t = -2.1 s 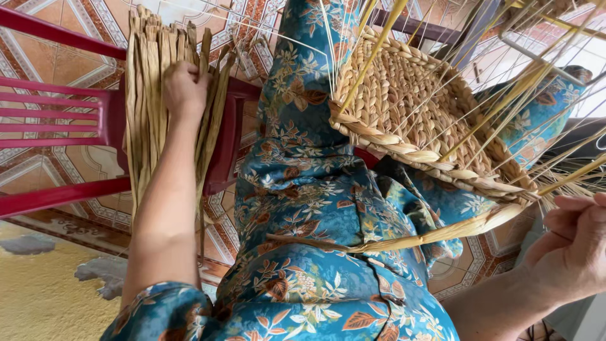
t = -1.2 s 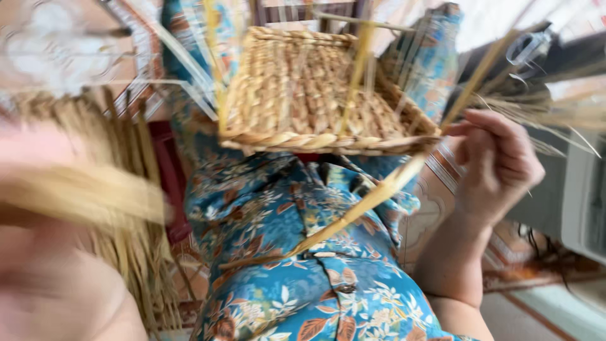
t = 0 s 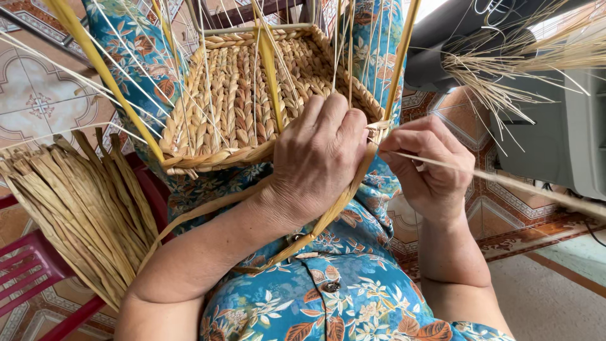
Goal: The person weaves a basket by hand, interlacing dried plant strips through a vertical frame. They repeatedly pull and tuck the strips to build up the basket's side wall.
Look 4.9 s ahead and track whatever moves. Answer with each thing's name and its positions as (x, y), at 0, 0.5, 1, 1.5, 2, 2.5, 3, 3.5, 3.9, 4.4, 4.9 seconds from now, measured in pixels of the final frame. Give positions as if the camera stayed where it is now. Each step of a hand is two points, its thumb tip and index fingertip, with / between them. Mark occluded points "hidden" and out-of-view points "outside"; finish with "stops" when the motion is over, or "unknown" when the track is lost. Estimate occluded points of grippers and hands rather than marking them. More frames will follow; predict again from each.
woven basket with upright frame: (265, 99) (268, 100) (262, 95) (261, 93) (264, 95) (263, 90) (260, 83) (262, 77) (261, 85) (261, 88) (268, 78)
long dried plant strip: (208, 207) (178, 220) (173, 231) (173, 231) (173, 231) (173, 231) (295, 96) (159, 150) (120, 192) (118, 257) (187, 221)
tapered dried plant strip: (327, 218) (353, 146) (227, 107) (250, 94) (226, 154) (152, 151) (162, 114) (90, 130) (137, 128) (195, 125) (250, 122)
left hand: (366, 133)/(356, 129) (333, 160)/(340, 133) (366, 163)/(342, 153) (368, 168)/(371, 144) (319, 152)/(322, 127) (337, 167)/(322, 147) (333, 134)/(342, 146) (280, 144)/(307, 144) (302, 155)/(289, 115) (298, 166)/(304, 130) (298, 177)/(272, 149)
right hand: (383, 142)/(391, 138) (403, 106)/(397, 105) (358, 121)/(362, 117) (355, 120)/(356, 114) (370, 107)/(375, 103) (339, 132)/(343, 118) (357, 120)/(363, 110) (354, 106)/(351, 100) (337, 128)/(326, 118) (340, 113)/(346, 108) (313, 130)/(315, 114)

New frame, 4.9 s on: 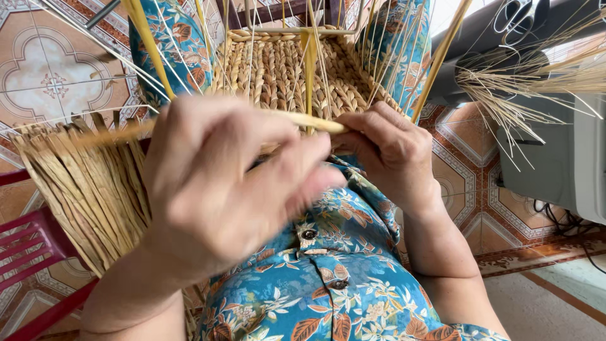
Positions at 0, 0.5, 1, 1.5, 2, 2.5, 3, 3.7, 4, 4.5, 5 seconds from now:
woven basket with upright frame: (294, 81) (285, 82) (293, 90) (290, 89) (289, 84) (285, 84) (279, 87) (279, 82) (282, 85) (288, 83) (293, 82)
long dried plant strip: (217, 207) (268, 186) (309, 169) (109, 203) (197, 186) (276, 142) (284, 36) (336, 41) (334, 63) (333, 68) (276, 84)
tapered dried plant strip: (284, 118) (355, 63) (169, 163) (140, 154) (143, 128) (115, 130) (192, 155) (278, 182) stops
left hand: (337, 171)/(315, 143) (347, 139)/(346, 131) (287, 156)/(284, 143) (278, 169)/(283, 141) (301, 134)/(297, 127) (273, 130)/(272, 128) (302, 154)/(304, 145) (314, 113)/(301, 81) (266, 118)/(268, 108) (247, 152)/(256, 148) (176, 146)/(178, 141)
right hand: (340, 132)/(344, 116) (352, 121)/(355, 117) (339, 124)/(342, 121) (322, 158)/(320, 134) (320, 144)/(321, 139) (318, 141)/(320, 129) (348, 116)/(359, 96) (318, 124)/(319, 116) (339, 128)/(339, 117) (325, 146)/(323, 118) (330, 137)/(329, 110)

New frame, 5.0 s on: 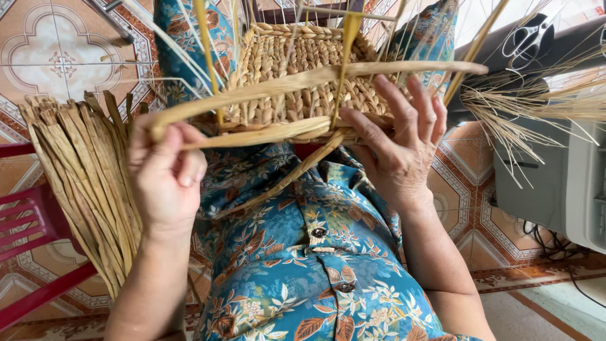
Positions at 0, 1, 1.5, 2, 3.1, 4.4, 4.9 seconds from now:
woven basket with upright frame: (311, 81) (320, 76) (320, 70) (312, 69) (316, 62) (319, 77) (319, 70)
long dried plant strip: (294, 81) (159, 147) (71, 161) (163, 157) (81, 118) (72, 112) (54, 148)
tapered dried plant strip: (289, 178) (354, 128) (301, 117) (385, 28) hidden (277, 139) (259, 143)
left hand: (189, 132)/(191, 127) (321, 162)/(322, 125) (308, 137)/(304, 121) (336, 131)/(332, 128) (280, 121)/(288, 106) (260, 135)/(238, 113) (244, 139)/(229, 109)
right hand: (342, 139)/(345, 111) (382, 124)/(383, 110) (330, 116)/(332, 100) (352, 103)/(348, 97) (307, 119)/(309, 100) (304, 114)/(306, 107) (306, 105)/(314, 100)

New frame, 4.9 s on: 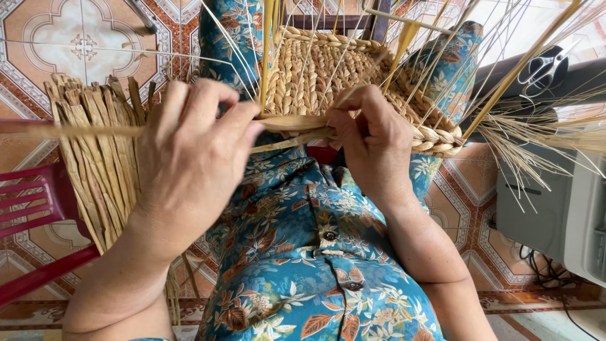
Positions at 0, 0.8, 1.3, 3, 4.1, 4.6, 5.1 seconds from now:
woven basket with upright frame: (348, 81) (355, 74) (340, 71) (336, 89) (339, 93) (337, 92) (335, 88)
long dried plant strip: (104, 131) (96, 91) (93, 173) hidden (160, 156) (136, 131) (158, 138)
tapered dried plant strip: (284, 144) (270, 37) (221, 49) (209, 111) stops
pale dried plant strip: hidden hidden hidden hidden (155, 175) (150, 192) (144, 206)
left hand: (272, 139)/(263, 109) (330, 108)/(311, 104) (319, 146)/(320, 123) unknown
right hand: (332, 112)/(342, 108) (332, 113)/(339, 109) (327, 106)/(325, 100) (363, 128)/(363, 103) (338, 158)/(346, 155) (334, 141)/(334, 138) (359, 98)/(355, 101)

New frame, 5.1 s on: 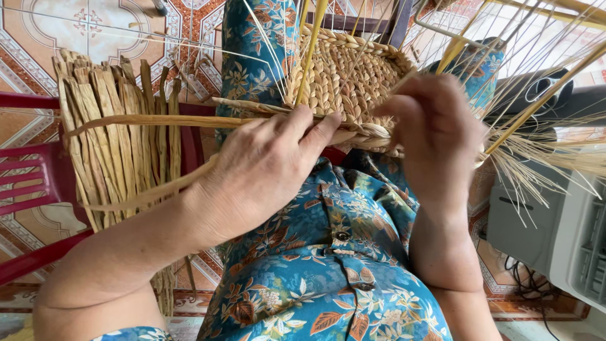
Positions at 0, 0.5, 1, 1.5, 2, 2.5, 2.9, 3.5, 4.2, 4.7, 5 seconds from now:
woven basket with upright frame: (365, 83) (381, 82) (377, 76) (379, 83) (388, 88) (384, 83) (389, 89) (374, 88) (374, 88) (382, 87) (389, 96)
long dried plant strip: (175, 120) (130, 130) (134, 180) (267, 158) (124, 112) (323, 37) (328, 22) (241, 35) (216, 78) (154, 112) (134, 113)
pale dried plant strip: (156, 192) (247, 37) (190, 39) (278, 119) (224, 125) (153, 132) (260, 153) (260, 153) (260, 153) (302, 115) (144, 121)
left hand: (300, 146)/(324, 119) (336, 121)/(313, 118) (325, 112)/(330, 114) (266, 130)/(259, 110) (283, 119)/(280, 117) (294, 82)/(299, 76) (299, 75)/(319, 77) (229, 74)/(246, 75) (164, 102)/(190, 124) (296, 123)/(293, 104) (297, 104)/(290, 99)
right hand: (393, 95)/(389, 98) (339, 114)/(347, 106) (342, 103)/(344, 96) (335, 104)/(340, 101) (309, 140)/(312, 115) (331, 104)/(346, 87) (310, 102)/(310, 97) (433, 120)/(424, 112) (374, 120)/(383, 96) (332, 112)/(327, 76) (303, 112)/(323, 73)

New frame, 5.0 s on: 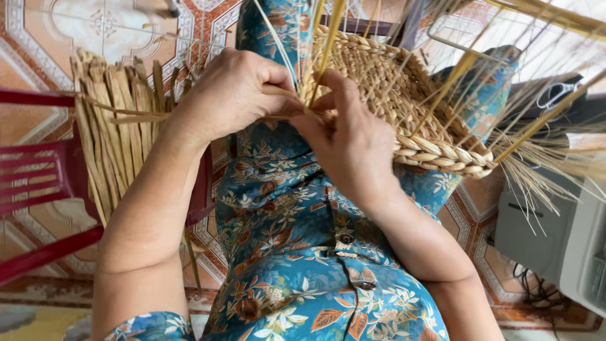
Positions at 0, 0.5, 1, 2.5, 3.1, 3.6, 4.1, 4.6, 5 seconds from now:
woven basket with upright frame: (388, 99) (403, 72) (348, 89) (328, 98) (334, 96) (325, 97) (335, 92) (319, 92) (320, 94)
long dried plant strip: (142, 112) (328, 106) (388, 202) (388, 202) (388, 202) (362, 146) (333, 83) (353, 63) (323, 113)
pale dried plant strip: (151, 119) (316, 80) (304, 210) (475, 110) (264, 85) (236, 127) (279, 54) (237, 62) (317, 70)
left hand: (299, 106)/(292, 102) (202, 31)/(218, 36) (228, 55)/(210, 25) (467, 113)/(453, 120) (407, 124)/(416, 113) (423, 145)/(421, 131) (448, 109)/(452, 103) (435, 111)/(432, 106) (468, 159)/(481, 119)
right hand: (304, 114)/(324, 76) (474, 121)/(495, 93) (497, 134)/(500, 113) (452, 126)/(452, 124) (441, 129)/(446, 122) (458, 114)/(457, 113) (427, 123)/(431, 120) (440, 118)/(446, 115) (430, 120)/(428, 118)

